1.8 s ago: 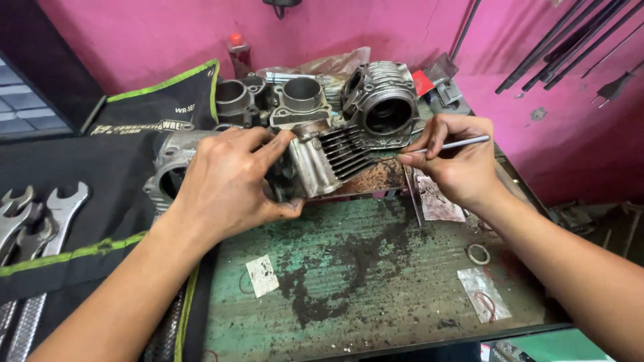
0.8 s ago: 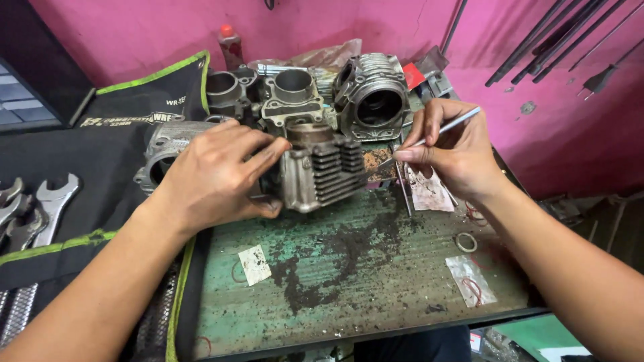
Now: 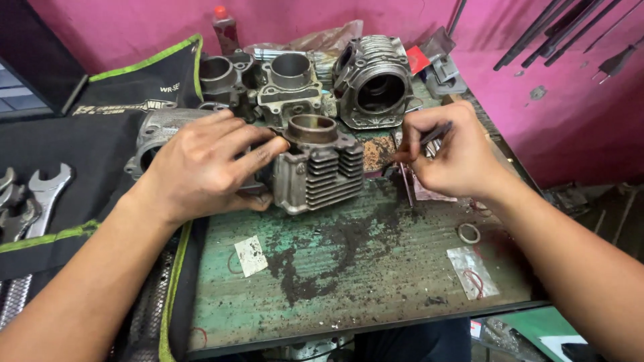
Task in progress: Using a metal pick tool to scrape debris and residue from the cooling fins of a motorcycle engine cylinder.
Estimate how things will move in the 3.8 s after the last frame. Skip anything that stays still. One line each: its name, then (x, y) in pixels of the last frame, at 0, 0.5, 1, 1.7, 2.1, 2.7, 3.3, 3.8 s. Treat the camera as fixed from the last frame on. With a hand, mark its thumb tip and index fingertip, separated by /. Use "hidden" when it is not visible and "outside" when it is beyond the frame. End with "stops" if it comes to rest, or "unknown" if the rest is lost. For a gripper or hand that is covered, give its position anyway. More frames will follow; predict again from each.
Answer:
finned motorcycle engine cylinder: (309, 168) (306, 163) (306, 160) stops
thin metal pick tool: (415, 145) (417, 137) (413, 145) (426, 127) (413, 137) (410, 136) (414, 134) (421, 127)
left hand: (273, 207)/(280, 141) (266, 209)/(275, 134) (270, 204)/(273, 131) (268, 205)/(270, 127) (272, 202)/(273, 125) (273, 204)/(273, 122) (276, 203)/(273, 123) (275, 201)/(276, 130)
right hand: (411, 154)/(422, 165) (396, 158)/(425, 145) (388, 164)/(415, 156) (410, 137)/(444, 131) (392, 150)/(420, 145) (405, 145)/(436, 138) (393, 146)/(423, 140) (402, 135)/(438, 130)

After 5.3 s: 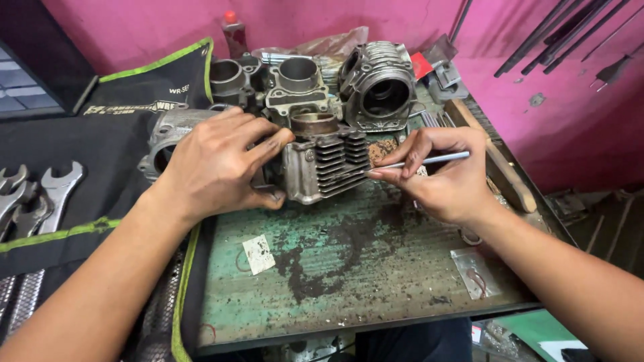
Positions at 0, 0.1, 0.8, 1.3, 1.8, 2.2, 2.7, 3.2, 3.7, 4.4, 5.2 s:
thin metal pick tool: (408, 165) (409, 166) (409, 178) (402, 193) (400, 195) (411, 194) (407, 201) (435, 183) (442, 160) (430, 144) (434, 165)
left hand: (281, 210)/(286, 134) (282, 208)/(285, 136) (279, 210)/(286, 134) (276, 207)/(285, 132) (277, 206)/(285, 131) (277, 205)/(282, 129) (276, 204)/(281, 128) (275, 205)/(282, 129) (275, 206)/(283, 130) (277, 204)/(284, 129) (279, 203)/(280, 118)
right hand: (374, 174)/(410, 180) (373, 176)/(409, 183) (369, 182)/(418, 195) (364, 197)/(404, 212) (381, 191)/(423, 211) (416, 218)/(432, 209) (387, 200)/(424, 215) (429, 172)/(446, 194) (411, 161)/(454, 179) (408, 143)/(438, 154) (402, 177)/(454, 179)

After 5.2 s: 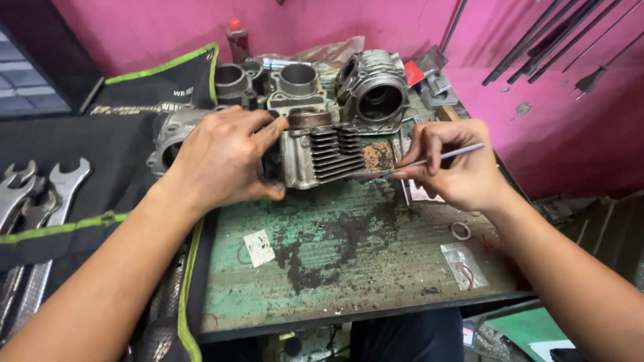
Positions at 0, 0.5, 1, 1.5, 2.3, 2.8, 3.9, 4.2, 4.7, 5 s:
finned motorcycle engine cylinder: (312, 151) (312, 161) (312, 164) (314, 164) (313, 161) (313, 159) (314, 154) (314, 162) (313, 158) (306, 158)
thin metal pick tool: (423, 162) (424, 124) (409, 142) (417, 140) (409, 143) (407, 143) (393, 153) (403, 141) (421, 126) (402, 143)
left hand: (278, 200)/(281, 119) (273, 205)/(285, 131) (267, 205)/(284, 134) (271, 203)/(285, 134) (271, 203)/(282, 129) (275, 201)/(284, 128) (321, 200)/(324, 116) (301, 184)/(326, 125) (293, 190)/(317, 128) (285, 196)/(328, 126)
right hand: (394, 173)/(441, 175) (399, 136)/(433, 146) (381, 165)/(391, 160) (384, 157)/(408, 155) (398, 156)/(415, 148) (397, 154)/(412, 145) (366, 153)/(389, 162) (385, 146)/(401, 143) (414, 132)/(437, 123) (390, 152)/(415, 142)

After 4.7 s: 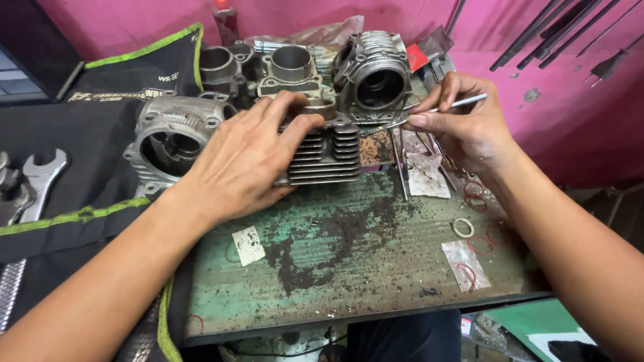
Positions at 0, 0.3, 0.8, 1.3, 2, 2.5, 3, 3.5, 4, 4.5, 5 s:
finned motorcycle engine cylinder: (306, 149) (299, 149) (299, 149) (299, 152) (296, 152) (295, 153) (297, 153) (298, 153) (297, 158) (295, 167) (292, 169)
thin metal pick tool: (425, 114) (404, 133) (412, 129) (400, 143) (410, 135) (416, 122) (412, 123) (402, 120) (399, 133) (388, 139) (403, 135)
left hand: (285, 183)/(310, 116) (277, 189)/(322, 113) (284, 193)/(322, 118) (326, 199)/(323, 117) (323, 202)/(323, 117) (323, 205)/(310, 97) (323, 205)/(306, 109) (324, 206)/(307, 111) (318, 215)/(305, 118) (303, 223)/(307, 113) (299, 230)/(308, 107)
right hand: (417, 120)/(443, 111) (390, 142)/(418, 132) (395, 136)/(428, 128) (390, 153)/(420, 139) (397, 145)/(425, 135) (400, 130)/(429, 122) (401, 131)/(432, 124) (391, 120)/(412, 115) (389, 138)/(382, 119) (380, 139)/(364, 131) (406, 125)/(383, 132)

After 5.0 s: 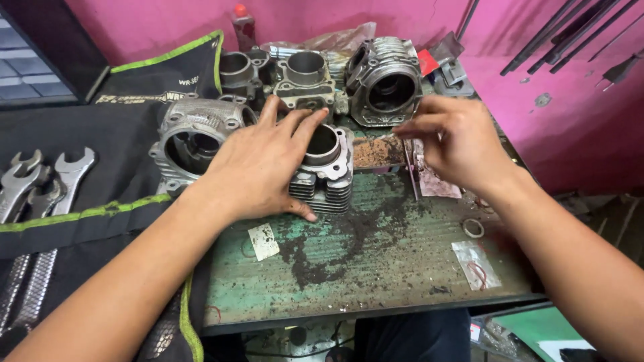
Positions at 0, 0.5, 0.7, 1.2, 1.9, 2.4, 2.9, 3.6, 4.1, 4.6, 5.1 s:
finned motorcycle engine cylinder: (307, 167) (306, 167) (306, 166) (308, 163) (309, 146) (308, 142) stops
thin metal pick tool: (415, 136) (405, 148) (402, 142) (402, 145) (411, 170) (399, 175) (399, 165) (409, 144) (399, 154) (383, 173) (416, 120)
left hand: (313, 226)/(323, 108) (318, 223)/(319, 104) (322, 222)/(320, 108) (326, 219)/(321, 102) (296, 169)/(329, 104) (296, 143)/(342, 99) (295, 146)/(342, 97) (286, 146)/(339, 95) (285, 148)/(340, 96) (286, 150)/(341, 97) (278, 156)/(339, 91)
right hand: (417, 126)/(394, 133) (421, 145)/(386, 147) (418, 140)/(388, 139) (403, 142)/(375, 139) (403, 170)/(392, 174) (386, 183)/(384, 180) (388, 175)/(389, 170) (389, 149)/(405, 146) (380, 160)/(385, 159) (376, 173)/(363, 191) (395, 131)/(402, 125)

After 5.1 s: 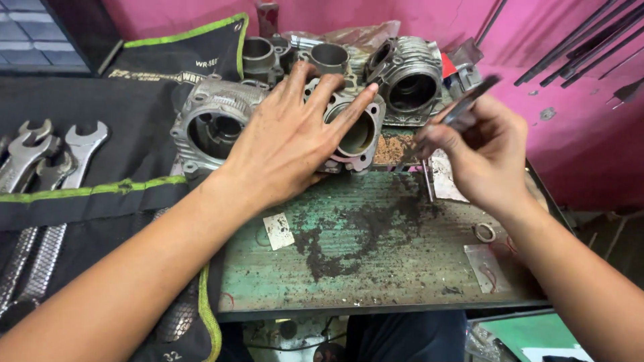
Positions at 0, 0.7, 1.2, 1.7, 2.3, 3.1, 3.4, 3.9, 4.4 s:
thin metal pick tool: (446, 121) (441, 118) (412, 154) (431, 129) (507, 72) (429, 143) (429, 145) (433, 158) (431, 156)
left hand: (299, 147)/(371, 86) (311, 181)/(345, 91) (316, 182)/(337, 79) (295, 173)/(342, 88) (286, 134)/(338, 79) (269, 132)/(338, 81) (270, 141)/(340, 80) (270, 127)/(338, 69) (266, 127)/(335, 70)
right hand: (424, 130)/(430, 125) (439, 100)/(444, 110) (402, 152)/(390, 140) (448, 169)/(406, 103) (474, 96)/(462, 91) (393, 167)/(417, 155) (396, 155)/(418, 149) (397, 165)/(417, 164) (404, 161)/(418, 163)

